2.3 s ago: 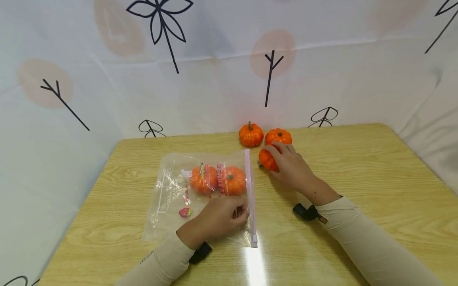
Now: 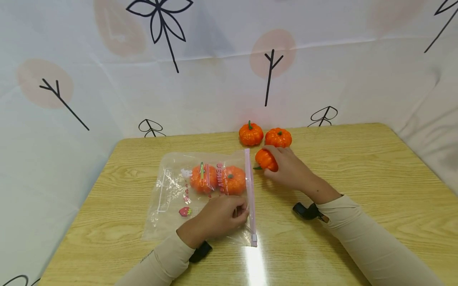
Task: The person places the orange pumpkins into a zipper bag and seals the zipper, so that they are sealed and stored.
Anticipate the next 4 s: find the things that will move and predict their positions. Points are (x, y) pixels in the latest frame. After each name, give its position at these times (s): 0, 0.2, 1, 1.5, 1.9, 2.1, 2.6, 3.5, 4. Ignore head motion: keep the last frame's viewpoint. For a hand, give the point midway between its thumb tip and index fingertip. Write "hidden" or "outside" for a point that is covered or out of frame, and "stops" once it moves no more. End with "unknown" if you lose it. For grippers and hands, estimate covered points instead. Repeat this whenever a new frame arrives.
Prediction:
small orange pumpkin: (267, 160) (267, 161) (266, 162) (266, 163) (266, 163) (267, 163) (266, 164) (264, 172) (261, 172)
right hand: (272, 159) (272, 159) (273, 157) (271, 156) (270, 163) (271, 163) (269, 163) (264, 171) (260, 171)

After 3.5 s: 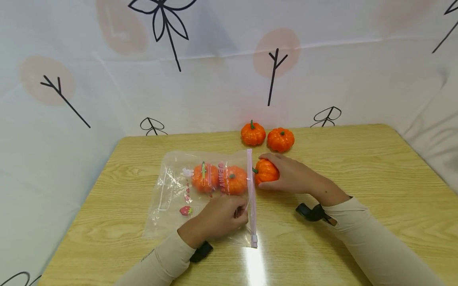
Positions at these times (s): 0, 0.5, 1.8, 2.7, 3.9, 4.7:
small orange pumpkin: (266, 172) (263, 173) (257, 175) (256, 180) (248, 182) (246, 182)
small orange pumpkin: (233, 180) (233, 180) (227, 183) (225, 182) (218, 179) (216, 179)
small orange pumpkin: (205, 178) (205, 178) (199, 177) (198, 174) (192, 172) (190, 171)
right hand: (266, 172) (262, 172) (257, 177) (256, 181) (250, 182) (251, 181)

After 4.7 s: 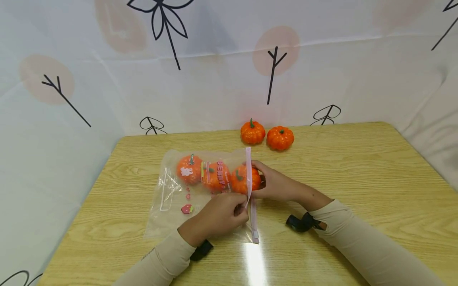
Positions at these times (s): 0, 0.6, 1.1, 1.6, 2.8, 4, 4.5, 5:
small orange pumpkin: (246, 180) (244, 180) (242, 179) (242, 179) (237, 179) (233, 181) stops
small orange pumpkin: (216, 176) (215, 176) (214, 174) (214, 174) (208, 175) (204, 176) stops
small orange pumpkin: (190, 169) (188, 169) (186, 171) (185, 171) (182, 172) (178, 171) stops

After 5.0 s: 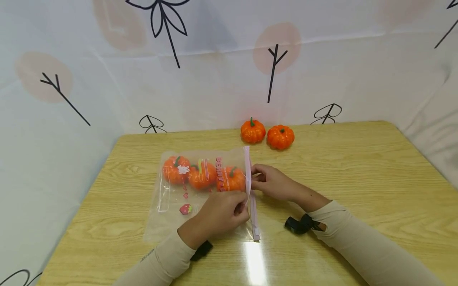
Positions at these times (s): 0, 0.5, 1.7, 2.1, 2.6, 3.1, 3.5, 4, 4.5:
small orange pumpkin: (281, 137) (281, 137) (280, 138) (280, 138) (280, 138) (281, 141) (277, 145) (275, 151) (270, 162)
right hand: (254, 181) (258, 170) (289, 141) (291, 142) (291, 144) (292, 142) (289, 147) (283, 150) (277, 164)

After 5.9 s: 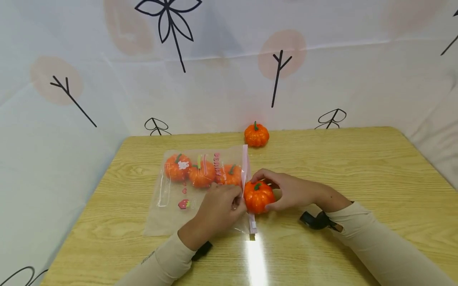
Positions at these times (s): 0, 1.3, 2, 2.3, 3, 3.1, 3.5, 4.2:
small orange pumpkin: (230, 176) (235, 170) (235, 170) (233, 169) stops
small orange pumpkin: (259, 196) (255, 192) (252, 194) (247, 194) (245, 192) (244, 193) (242, 193) (237, 197)
right hand: (265, 196) (257, 191) (252, 195) (254, 191) (258, 197) (259, 198) (255, 196) (253, 200)

